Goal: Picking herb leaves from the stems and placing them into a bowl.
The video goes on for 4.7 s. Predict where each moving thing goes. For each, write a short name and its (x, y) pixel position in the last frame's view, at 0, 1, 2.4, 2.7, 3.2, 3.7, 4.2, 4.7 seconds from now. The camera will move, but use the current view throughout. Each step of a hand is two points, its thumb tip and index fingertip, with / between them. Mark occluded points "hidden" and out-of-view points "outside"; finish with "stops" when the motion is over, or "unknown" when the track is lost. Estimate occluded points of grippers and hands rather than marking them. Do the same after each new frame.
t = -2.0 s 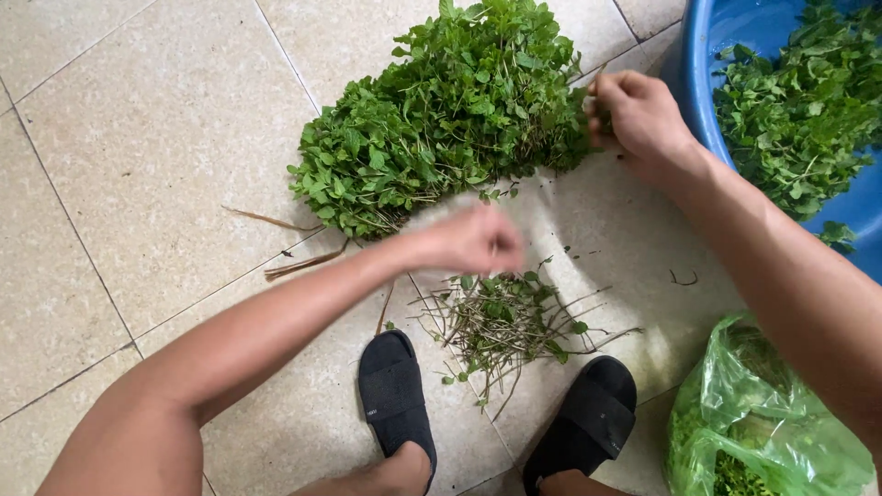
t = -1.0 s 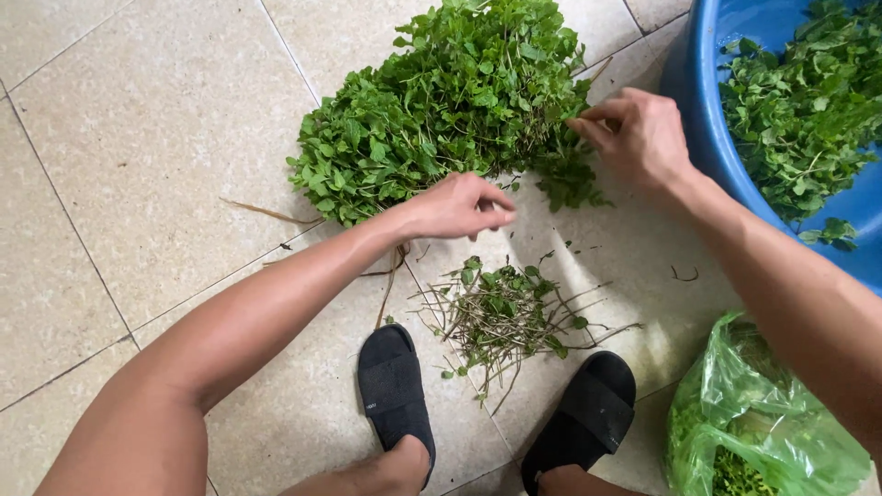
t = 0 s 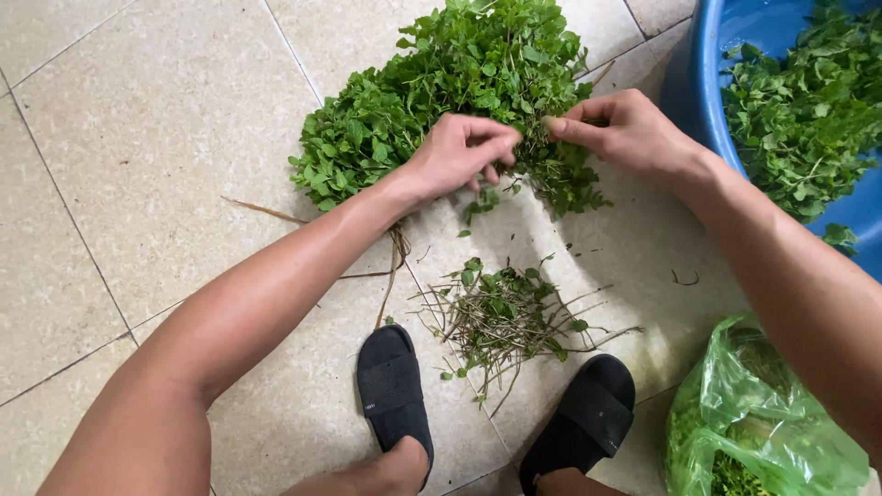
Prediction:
leafy mint sprig: (535, 141) (513, 131) (519, 142) (505, 132) (516, 126) (530, 119) (528, 115) hidden
left hand: (510, 149)/(515, 144) (510, 80)/(498, 115) (505, 141)/(520, 144) (495, 134)/(502, 133) (518, 96)/(523, 98) (515, 80)/(513, 85) (521, 94)/(521, 111) (525, 272)/(483, 273)
right hand: (551, 130)/(561, 142) (523, 119)/(515, 135) (535, 125)/(528, 144) (563, 101)/(542, 117) (524, 119)/(526, 148) (543, 113)/(539, 130) (535, 120)/(530, 138) (571, 143)/(560, 141)

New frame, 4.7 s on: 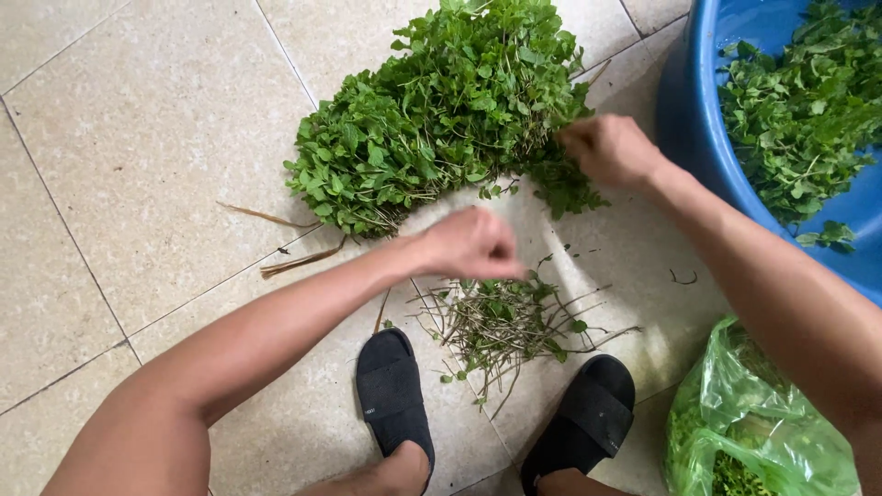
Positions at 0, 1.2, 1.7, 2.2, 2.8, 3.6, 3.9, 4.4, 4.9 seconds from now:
leafy mint sprig: (557, 143) (524, 148) (524, 141) (516, 131) (512, 111) (504, 97) (529, 86) hidden hidden
leafy mint sprig: hidden hidden hidden hidden hidden hidden hidden (566, 164) (539, 143)
left hand: (523, 270)/(480, 271) (509, 112)/(519, 116) (510, 104)/(519, 108) (506, 86)/(507, 87) (492, 69)/(493, 72) (483, 72)/(485, 76) (509, 66)/(509, 73) (509, 273)/(504, 259) (523, 146)/(520, 137)
right hand: (570, 137)/(558, 136) (542, 148)/(536, 147) (533, 121)/(532, 130) (536, 106)/(510, 130) (529, 112)/(521, 132) (521, 110)/(510, 132) (545, 95)/(541, 114) (580, 151)/(580, 155) (550, 134)/(562, 122)

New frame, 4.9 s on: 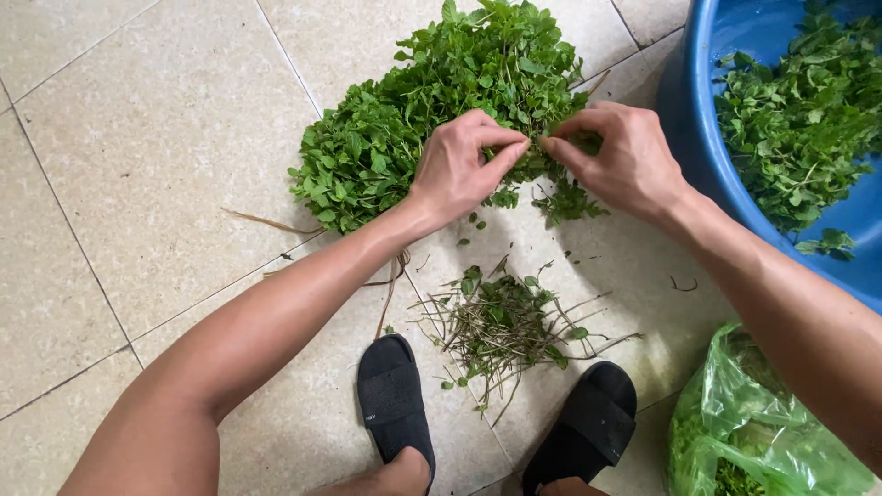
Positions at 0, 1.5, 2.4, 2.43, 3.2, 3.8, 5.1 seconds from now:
leafy mint sprig: (537, 154) (514, 131) (522, 118) (522, 118) (514, 113) (519, 112) hidden
left hand: (522, 157)/(520, 149) (511, 103)/(521, 98) (502, 93)/(495, 104) (502, 93)/(495, 104) (506, 93)/(492, 110) (493, 65)/(491, 75) (511, 308)/(520, 277)
right hand: (549, 146)/(560, 135) (511, 130)/(507, 118) (543, 111)/(521, 96) (541, 113)/(518, 97) (514, 119)/(520, 118) (521, 107)/(507, 115) (711, 48)/(699, 62)

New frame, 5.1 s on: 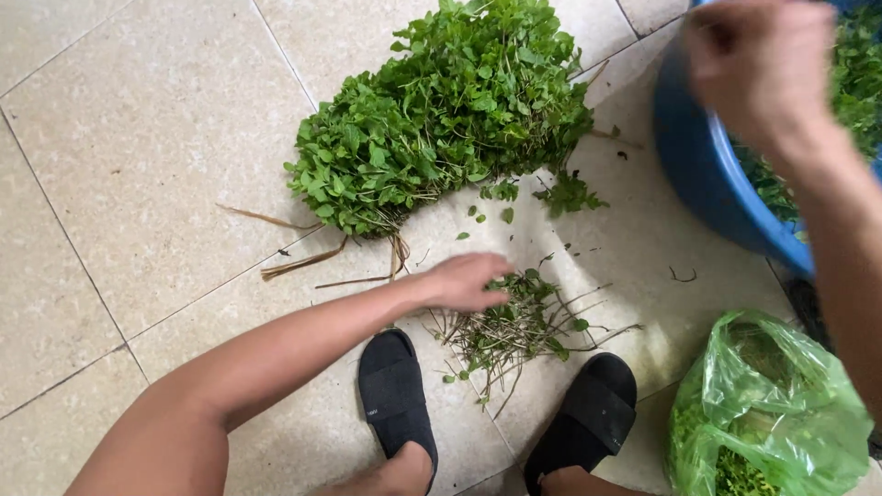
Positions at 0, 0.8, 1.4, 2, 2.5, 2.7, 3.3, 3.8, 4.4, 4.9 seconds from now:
dark green mint sprig: (569, 194) (569, 194) (569, 194) (555, 197) (543, 173) (539, 166) (530, 159) (522, 152) (514, 129) (508, 133)
left hand: (505, 300)/(513, 268) (476, 214)/(472, 173) (479, 250)/(482, 239) (487, 233)/(495, 220) (498, 194)/(504, 144) (498, 159)/(509, 123) (500, 142)/(500, 139) (470, 139)/(482, 130) (487, 120)/(496, 78) (499, 92)/(500, 93)
right hand: (700, 27)/(688, 43) (507, 220)/(506, 205) (546, 243)/(532, 232) (547, 173)/(553, 174) (542, 143)/(544, 137) (536, 137)/(536, 145) (518, 125)/(517, 127) (537, 160)/(536, 173) (515, 112)/(512, 116) (511, 125)/(516, 128)

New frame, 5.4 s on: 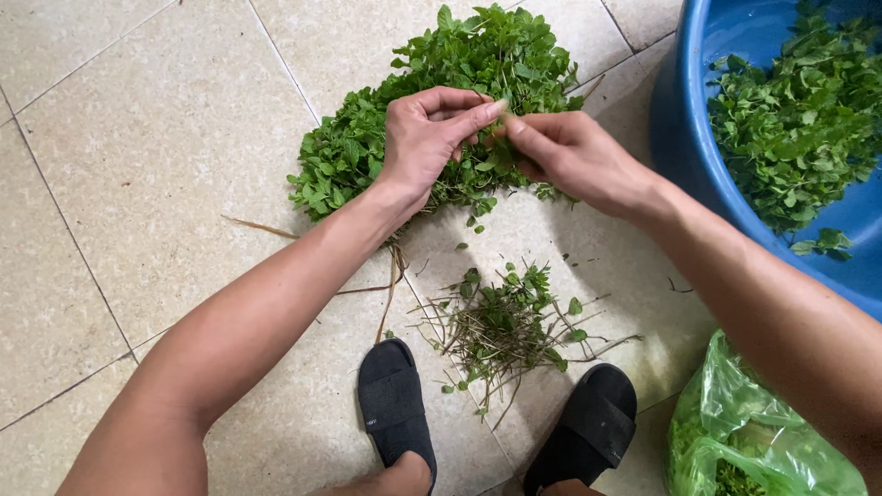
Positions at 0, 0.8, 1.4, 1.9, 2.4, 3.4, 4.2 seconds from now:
dark green mint sprig: (499, 141) (505, 122) hidden hidden hidden hidden hidden
small mint sprig: hidden hidden hidden hidden (571, 200) (503, 167) (521, 214)
left hand: (492, 109)/(485, 104) (487, 95)/(486, 90) (489, 333)/(490, 305) (497, 269)/(493, 254) (496, 266)/(490, 260) (498, 157)/(503, 160) (515, 314)/(499, 319)
right hand: (513, 130)/(492, 143) (516, 121)/(504, 141) (551, 182)/(548, 180) (524, 236)/(522, 236) (589, 186)/(580, 199) (513, 170)/(505, 141) (516, 193)/(523, 220)

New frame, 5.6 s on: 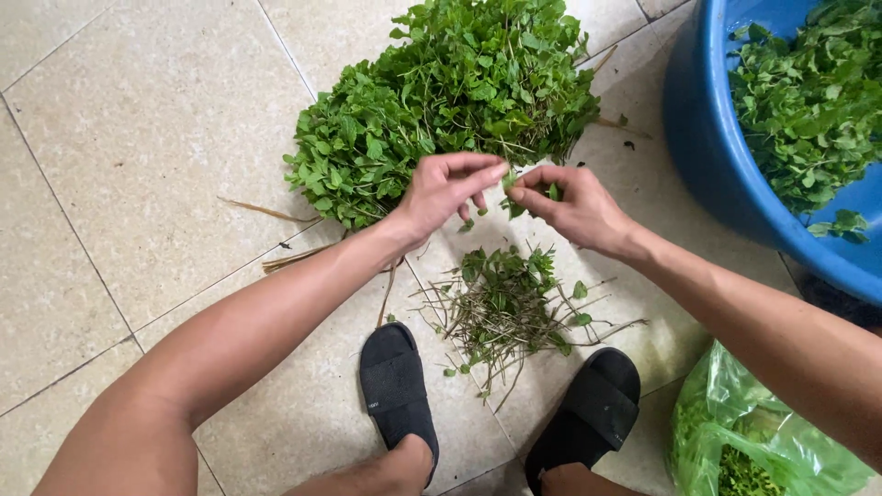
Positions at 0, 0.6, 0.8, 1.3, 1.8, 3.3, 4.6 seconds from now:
small mint sprig: (515, 193) (499, 166) (499, 161) (512, 160) (509, 169) hidden (555, 161)
left hand: (498, 176)/(502, 169) (482, 142)/(488, 144) (484, 139)/(491, 141) (490, 131)/(490, 138) (490, 133)/(488, 145) (484, 241)/(484, 242) (522, 225)/(495, 238)
right hand: (515, 197)/(511, 196) (517, 150)/(496, 153) (501, 159)/(493, 165) (523, 134)/(515, 154) (502, 148)/(498, 158) (513, 207)/(507, 203) (547, 143)/(549, 170)

